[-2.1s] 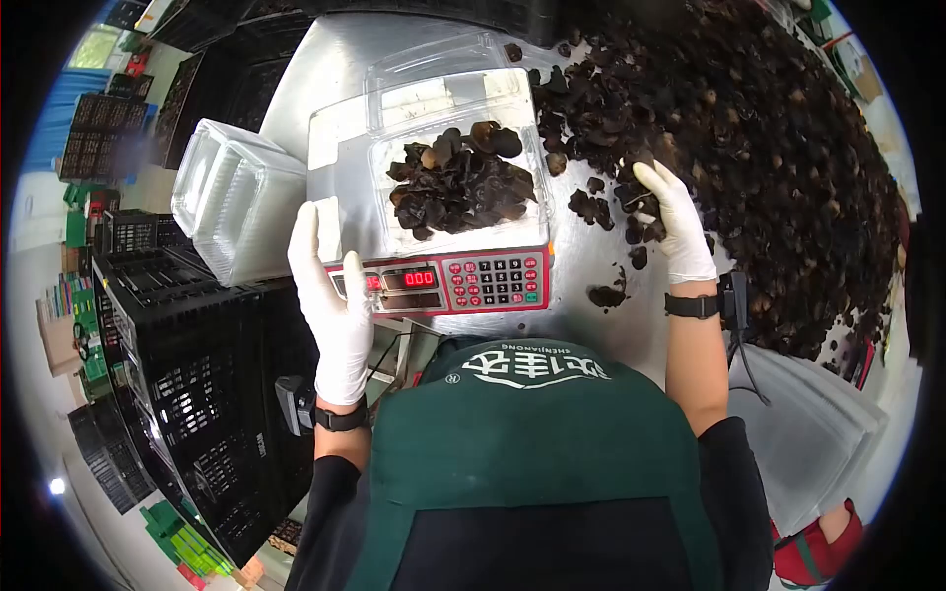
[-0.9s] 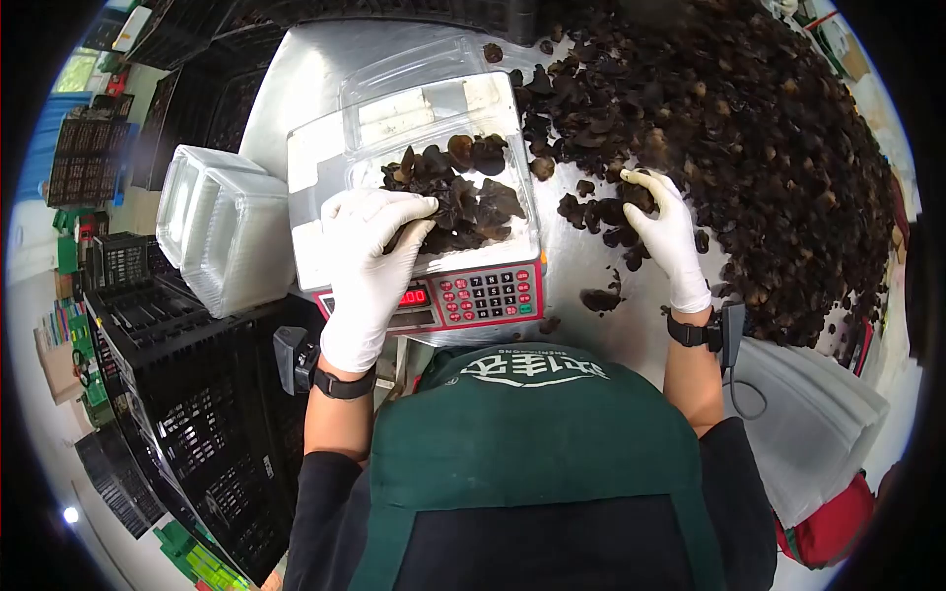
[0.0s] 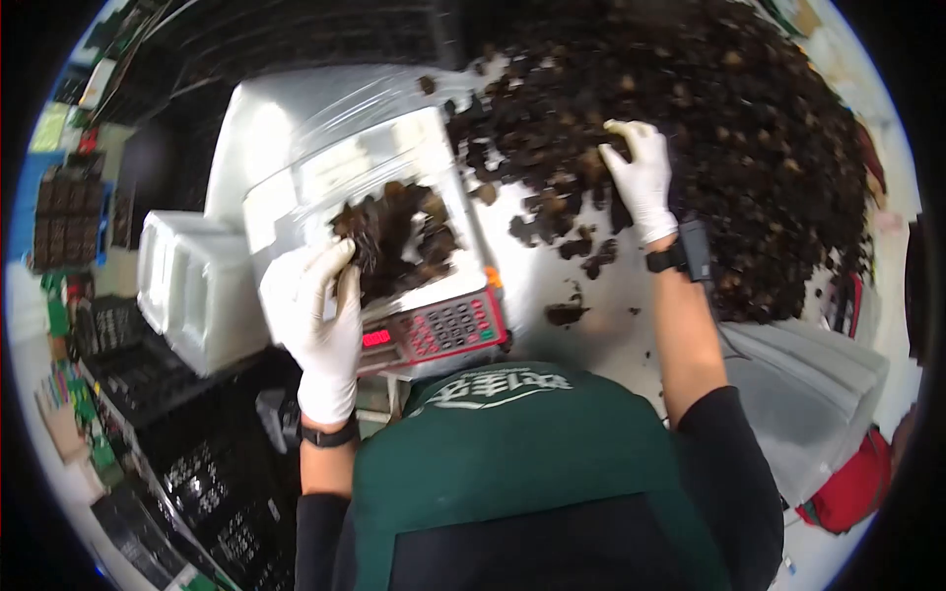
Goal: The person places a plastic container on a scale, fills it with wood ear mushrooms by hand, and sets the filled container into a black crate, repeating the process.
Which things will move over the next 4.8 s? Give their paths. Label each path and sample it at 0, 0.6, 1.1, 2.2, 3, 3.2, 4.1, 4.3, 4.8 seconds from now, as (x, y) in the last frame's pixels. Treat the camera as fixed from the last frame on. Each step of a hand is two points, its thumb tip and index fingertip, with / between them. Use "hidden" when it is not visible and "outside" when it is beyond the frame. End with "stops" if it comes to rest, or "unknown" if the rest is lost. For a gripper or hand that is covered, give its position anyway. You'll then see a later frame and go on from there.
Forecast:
clear plastic clamshell container: (381, 219) (381, 219) (381, 219) (381, 219) (381, 219) (381, 219) (396, 223) (402, 222) (439, 247)
handful of wood ear mushrooms: hidden (592, 102) (645, 123) (381, 241) hidden hidden hidden hidden hidden
left hand: (346, 267)/(347, 249) (351, 282)/(356, 246) (317, 292)/(318, 261) (278, 305)/(270, 278) (289, 245)/(282, 225) (259, 165)/(252, 149) (329, 313)/(312, 264) (340, 319)/(311, 264) (354, 383)/(298, 318)
right hand: (607, 147)/(612, 127) (581, 108)/(590, 72) (649, 76)/(614, 83) (585, 131)/(566, 114) (659, 209)/(660, 179) (632, 227)/(605, 194) (472, 257)/(470, 281) (475, 260)/(473, 280) (515, 305)/(501, 307)

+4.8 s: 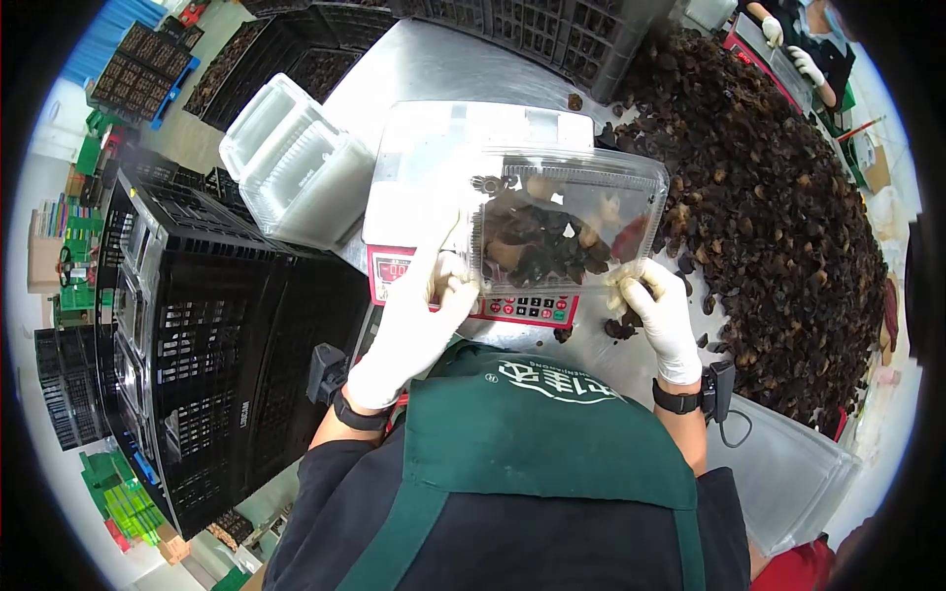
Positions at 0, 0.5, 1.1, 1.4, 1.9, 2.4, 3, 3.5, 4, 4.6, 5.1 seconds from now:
clear plastic clamshell container: (562, 222) (546, 207) (527, 203) (526, 198) (527, 190) stops
dark ragged wood ear mushroom: hidden hidden hidden hidden (576, 194) (675, 437) (697, 344) (643, 327) (636, 322) (587, 338) (591, 334)
left hand: (470, 288)/(444, 209) (455, 245)/(450, 193) (456, 170)/(472, 133) (455, 157)/(471, 122) (468, 164)/(443, 112) (469, 200)/(462, 148) (467, 212)/(469, 158) (623, 328)/(649, 311) (623, 317)/(623, 304) (579, 335)/(601, 325) (591, 321)/(605, 322)
right hand: (622, 281)/(607, 280) (638, 249)/(641, 276) (522, 188)/(526, 181) (520, 194)/(530, 177) (556, 192)/(553, 185) (682, 422)/(683, 422) (713, 353)/(707, 319) (655, 309)/(630, 288) (666, 320)/(673, 307) (784, 238)/(812, 218) (703, 211)/(699, 204)

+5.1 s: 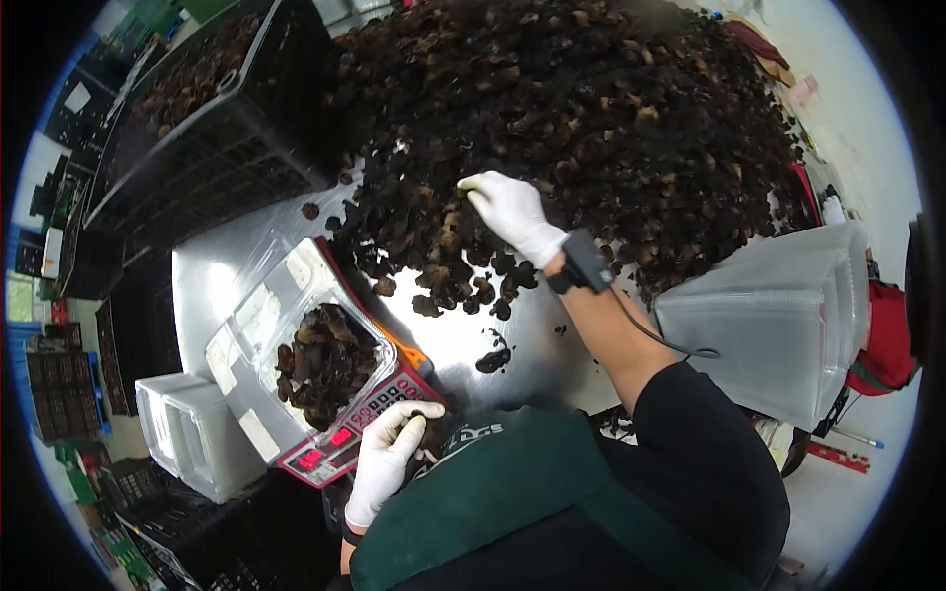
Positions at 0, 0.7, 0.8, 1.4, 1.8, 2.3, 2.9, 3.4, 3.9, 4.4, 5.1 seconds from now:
clear plastic clamshell container: (313, 347) (313, 347) (313, 347) (313, 347) (313, 347) (313, 347) (319, 368) (322, 376) outside outside hidden
dark ragged wood ear mushroom: (429, 428) (439, 422) (432, 427) (406, 450) (450, 405) hidden hidden hidden hidden hidden hidden
handful of wood ear mushrooms: (476, 207) (505, 255) (486, 257) (323, 352) (322, 360) (322, 360) hidden hidden hidden hidden hidden
left hand: (420, 419)/(435, 407) (435, 426)/(448, 405) (429, 432)/(440, 410) (402, 457)/(411, 438) (457, 417)/(447, 380) (238, 368)/(207, 351) (282, 441)/(271, 410) (318, 465)/(258, 426) outside outside (203, 451)/(195, 454)
right hand: (472, 193)/(464, 189) (503, 228)/(466, 221) (472, 266)/(445, 236) (304, 372)/(272, 367) (512, 308)/(508, 280) (440, 366)/(426, 367) (382, 341)/(367, 306) (397, 362)/(372, 314) (275, 481)/(250, 423) (353, 410)/(331, 389) (536, 306)/(528, 284)

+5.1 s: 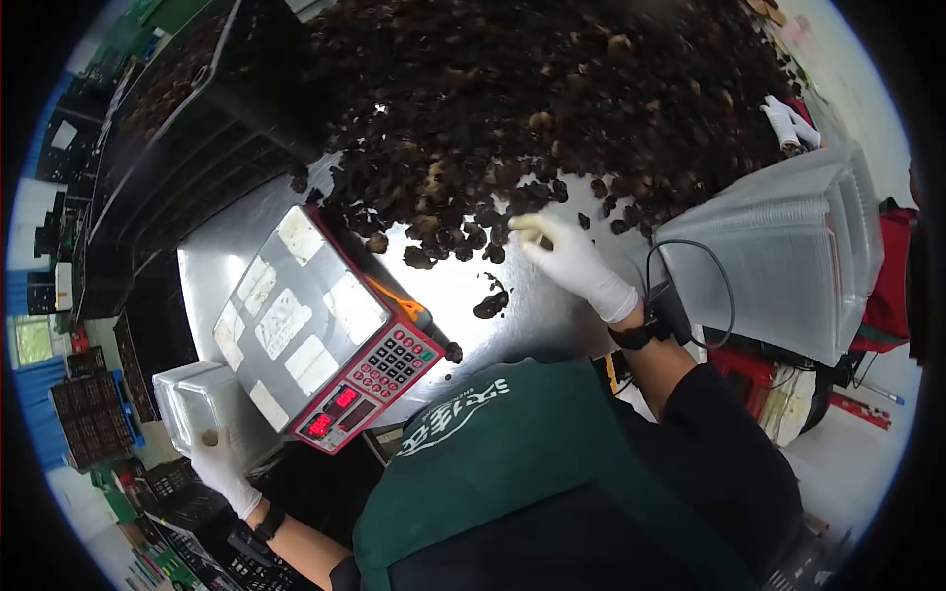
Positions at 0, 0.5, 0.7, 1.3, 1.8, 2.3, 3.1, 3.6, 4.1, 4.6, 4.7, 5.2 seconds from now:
clear plastic clamshell container: (200, 406) (244, 310) (295, 301) (299, 302) (299, 312) (302, 303) (302, 296) (301, 292) (298, 292) (302, 299) (296, 303) (290, 316)
handful of wood ear mushrooms: hidden (529, 189) (534, 193) (479, 160) (334, 243) (311, 322) (311, 322) (311, 322) (311, 322) (311, 322) (311, 322) hidden
handful of wood ear mushrooms: hidden hidden hidden hidden hidden hidden hidden hidden (421, 133) (383, 142) (347, 160) (309, 316)
left hand: (218, 430)/(210, 434) (290, 382)/(283, 370) (344, 359)/(340, 345) (319, 383)/(301, 357) (293, 379)/(257, 357) (298, 380)/(259, 353) (294, 374)/(266, 344) (296, 373)/(271, 342) (297, 367)/(273, 339) (298, 371)/(272, 342) (299, 371)/(268, 343) (315, 367)/(263, 332)
right hand: (525, 244)/(515, 222) (518, 174)/(517, 173) (520, 159)/(509, 169) (460, 153)/(457, 146) (290, 236)/(281, 242) (323, 232)/(297, 198) (448, 104)/(449, 100) (379, 168)/(362, 125) (396, 113)/(403, 106) (358, 117)/(338, 137) (314, 140)/(300, 165) (318, 335)/(260, 324)

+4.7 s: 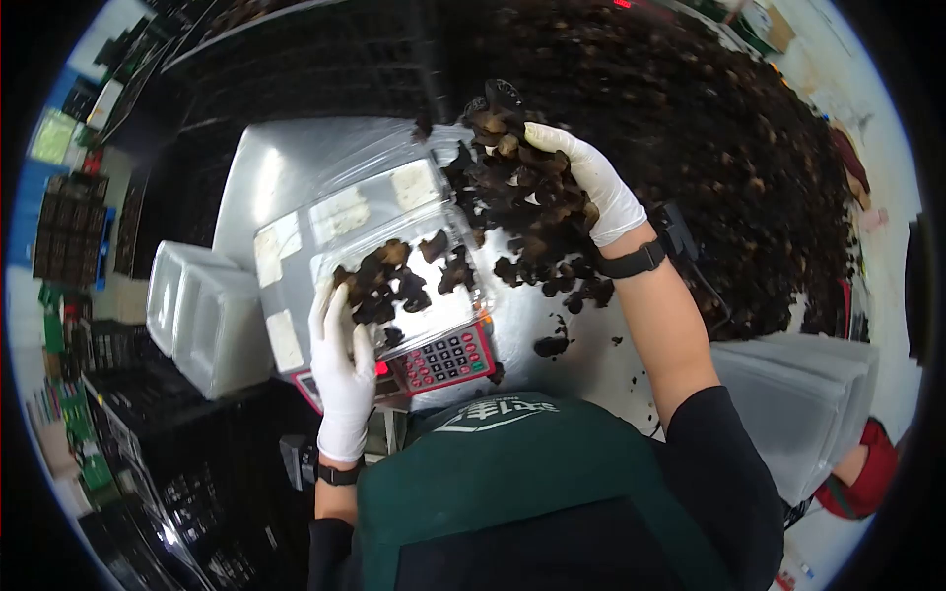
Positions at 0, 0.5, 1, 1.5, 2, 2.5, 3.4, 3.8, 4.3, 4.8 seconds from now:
clear plastic clamshell container: (387, 259) (377, 269) (388, 265) (388, 265) (401, 258) (395, 255) (392, 266) (408, 280) (413, 278) (170, 536)
handful of wood ear mushrooms: (520, 155) (395, 278) (408, 282) (408, 282) hidden hidden hidden hidden hidden hidden
small brown wood ear mushroom: hidden hidden (358, 218) (358, 218) (358, 218) (380, 162) hidden hidden hidden hidden
left hand: (355, 328)/(340, 285) (378, 334)/(348, 274) (261, 305)/(222, 263) (262, 234)/(236, 200) (312, 211)/(289, 179) (311, 214)/(286, 186) (300, 202)/(273, 170) (338, 351)/(342, 317) (351, 355)/(363, 348) (187, 578)/(156, 547)
right hand: (529, 125)/(495, 136) (416, 309)/(360, 268) (448, 235)/(431, 206) (446, 167)/(428, 147) (389, 202)/(377, 183) (377, 158)/(375, 156) (526, 258)/(516, 225) (493, 271)/(483, 237) (477, 298)/(468, 244) (282, 486)/(250, 364)

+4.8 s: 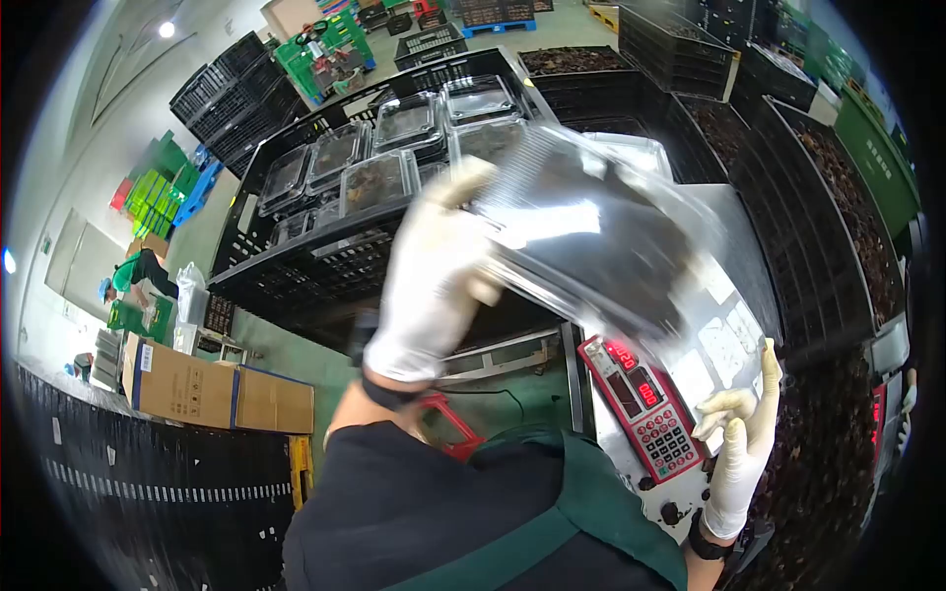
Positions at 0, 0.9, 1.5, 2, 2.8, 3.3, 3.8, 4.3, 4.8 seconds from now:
clear plastic clamshell container: hidden hidden (653, 214) (685, 184) (754, 383) (742, 378) stops
handful of wood ear mushrooms: hidden hidden hidden hidden (766, 437) (793, 432) (751, 378) (732, 397) (732, 397)
left hand: (485, 234)/(478, 171) (317, 201)/(316, 200) (636, 237)/(634, 220) (661, 214)/(658, 203) (709, 420)/(734, 407) (696, 377)/(728, 367) (701, 371)/(741, 342) (695, 372)/(736, 355) (697, 370)/(734, 361)
right hand: (733, 404)/(767, 350) (754, 513)/(761, 493) (671, 547)/(690, 535) (744, 498)/(763, 489) (776, 434)/(779, 432) (816, 428)/(812, 412) (767, 371)/(768, 354) (787, 436)/(813, 421) (797, 415)/(801, 415)

